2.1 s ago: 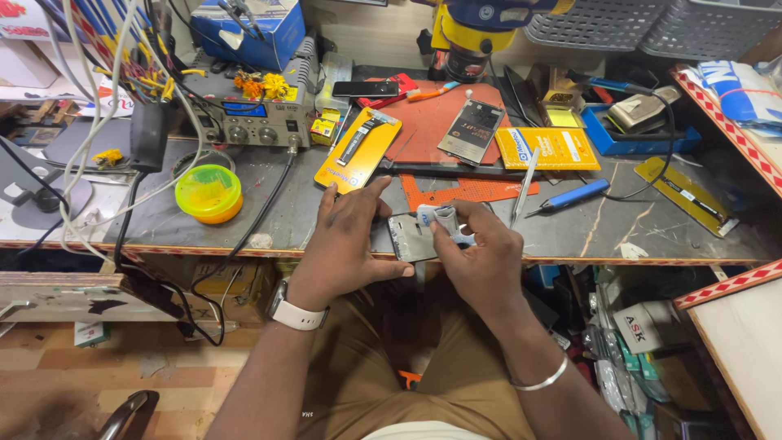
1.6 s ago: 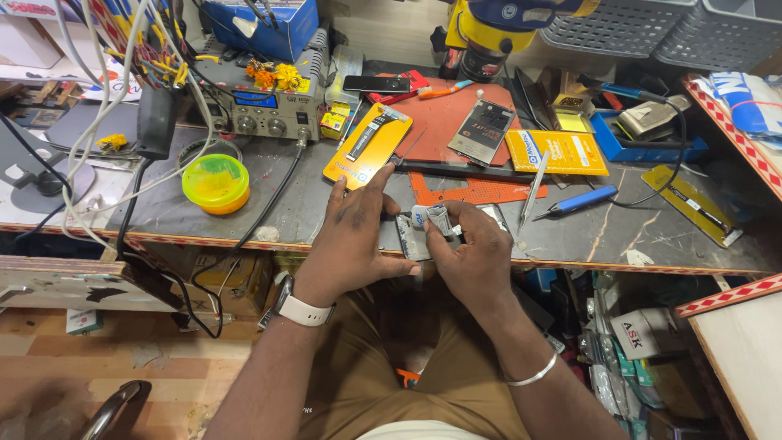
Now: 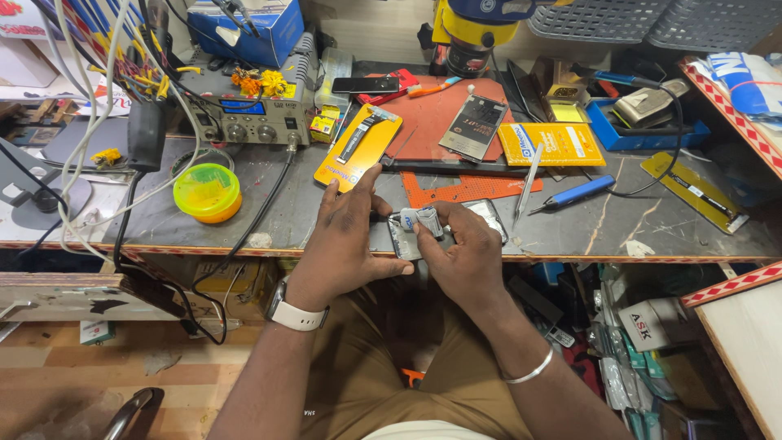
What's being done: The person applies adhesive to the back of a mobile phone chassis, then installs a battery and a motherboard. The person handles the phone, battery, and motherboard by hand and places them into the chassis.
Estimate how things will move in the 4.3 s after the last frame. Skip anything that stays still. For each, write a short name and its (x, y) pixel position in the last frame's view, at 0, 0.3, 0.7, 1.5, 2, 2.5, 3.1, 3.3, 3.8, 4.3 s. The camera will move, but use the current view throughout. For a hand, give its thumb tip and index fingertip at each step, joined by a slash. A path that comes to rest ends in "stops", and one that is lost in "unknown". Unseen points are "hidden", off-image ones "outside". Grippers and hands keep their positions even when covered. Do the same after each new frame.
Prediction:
crumpled grey adhesive tube: (420, 220) (420, 223) (422, 226) (424, 238) (427, 246) (428, 250) (430, 252) (431, 252) (436, 212) (423, 210)
left hand: (410, 278)/(375, 165) (410, 276)/(374, 165) (409, 276)/(374, 166) (408, 276)/(372, 165) (408, 275)/(374, 168) (406, 266)/(373, 169) stops
right hand: (419, 226)/(429, 211) (419, 228)/(431, 215) (420, 233)/(432, 219) (423, 245)/(435, 227) (425, 255)/(433, 237) (428, 258)/(435, 240) (431, 260)/(436, 245) (433, 260)/(439, 243) (435, 218)/(447, 200) (423, 218)/(431, 200)

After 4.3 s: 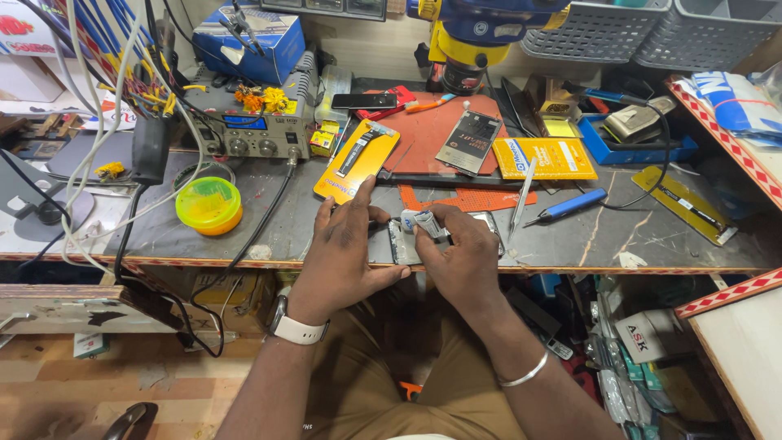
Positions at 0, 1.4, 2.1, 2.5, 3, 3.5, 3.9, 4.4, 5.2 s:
crumpled grey adhesive tube: (420, 222) (430, 223) (437, 222) (447, 221) (463, 221) (478, 218) (488, 217) (505, 216) (515, 218)
right hand: (420, 230)/(428, 212) (429, 229)/(436, 216) (436, 228)/(445, 215) (446, 228)/(456, 213) (461, 227)/(471, 212) (474, 223)/(487, 211) (486, 221)/(500, 205) (500, 220)/(513, 206) (513, 220)/(526, 203)

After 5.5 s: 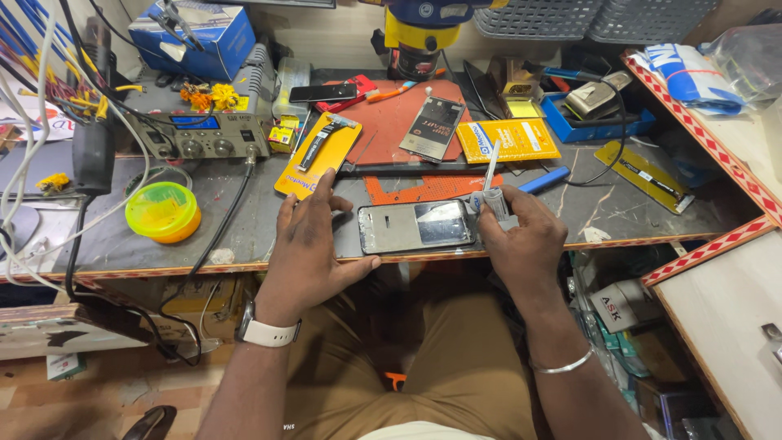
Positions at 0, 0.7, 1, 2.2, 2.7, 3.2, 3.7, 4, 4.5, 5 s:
grey and black phone chassis: (415, 227) (415, 227) (414, 228) (413, 226) (407, 222) (391, 210) stops
crumpled grey adhesive tube: (490, 203) (489, 204) (489, 203) (493, 210) (515, 208) (484, 198) (478, 201) stops
left hand: (375, 266)/(326, 172) (375, 266)/(327, 171) (376, 266)/(328, 170) (376, 267)/(327, 170) (372, 268)/(323, 170) (360, 254)/(311, 170) stops
right hand: (488, 206)/(498, 189) (487, 207)/(500, 190) (488, 207)/(501, 190) (490, 214)/(507, 196) (512, 216)/(523, 202) (480, 199)/(492, 186) (474, 200)/(485, 186) stops

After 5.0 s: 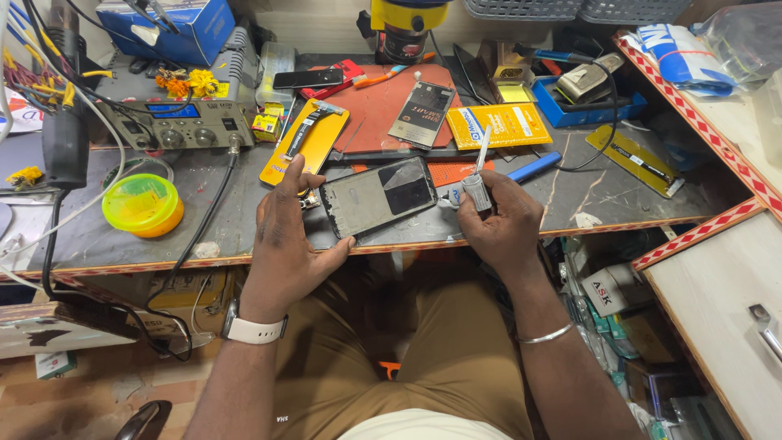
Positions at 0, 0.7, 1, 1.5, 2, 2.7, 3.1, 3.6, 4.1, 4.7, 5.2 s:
grey and black phone chassis: (379, 198) (379, 197) (379, 195) (391, 194) (394, 194) (394, 193) (394, 194) (402, 191) (396, 193) (392, 196) (388, 196)
crumpled grey adhesive tube: (469, 193) (469, 194) (468, 195) (432, 210) (395, 221) (389, 222) (390, 221) (408, 211) (410, 213) (417, 212) (430, 209)
left hand: (350, 242)/(295, 157) (349, 242)/(295, 156) (349, 242)/(295, 157) (363, 244)/(312, 161) (356, 241)/(315, 163) (353, 242)/(313, 163) (353, 241)/(313, 164) (363, 235)/(326, 158) (356, 239)/(317, 161) (349, 241)/(310, 165) (347, 241)/(304, 163)
right hand: (467, 192)/(476, 176) (467, 192)/(476, 177) (466, 193)/(475, 177) (433, 217)/(439, 199) (395, 231)/(399, 208) (387, 233)/(392, 208) (390, 230)/(393, 208) (409, 217)/(412, 195) (409, 221)/(414, 198) (416, 220)/(421, 197) (429, 218)/(434, 197)

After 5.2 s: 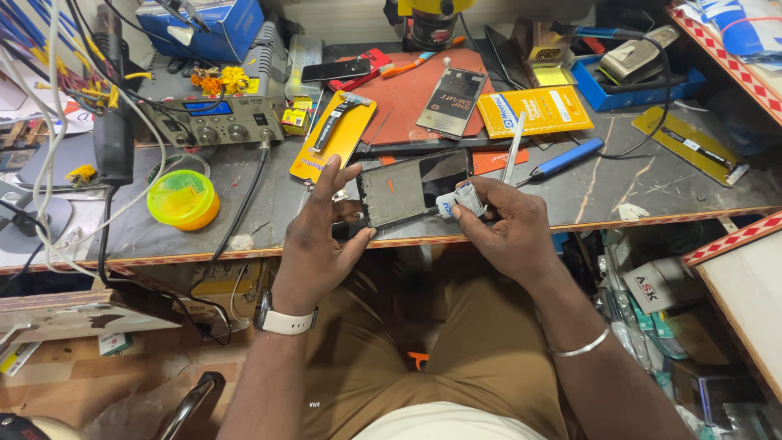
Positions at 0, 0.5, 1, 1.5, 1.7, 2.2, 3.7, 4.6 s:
crumpled grey adhesive tube: (459, 202) (472, 198) (488, 195) (487, 196) (486, 197) (489, 196) (502, 192) (489, 195)
right hand: (458, 210)/(463, 189) (472, 206)/(479, 185) (488, 201)/(499, 178) (484, 204)/(491, 183) (485, 205)/(492, 182) (487, 204)/(495, 183) (500, 198)/(507, 180) (487, 202)/(499, 181)

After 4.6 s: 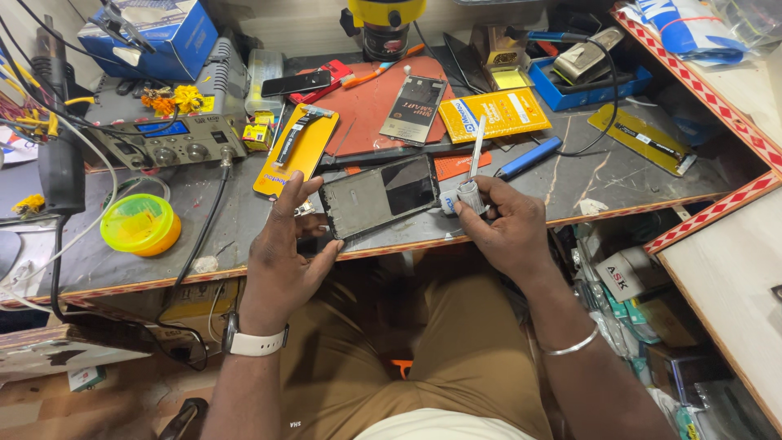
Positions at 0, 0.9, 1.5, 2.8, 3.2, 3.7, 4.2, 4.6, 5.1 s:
crumpled grey adhesive tube: (462, 198) (474, 193) (475, 174) (456, 162) (414, 179) (372, 192) (381, 188) (390, 185) (404, 179)
right hand: (460, 205)/(470, 184) (472, 200)/(479, 182) (470, 179)/(480, 160) (452, 164)/(467, 149) (410, 188)/(425, 168) (369, 198)/(381, 180) (379, 195)/(391, 177) (387, 191)/(399, 173) (399, 186)/(413, 172)

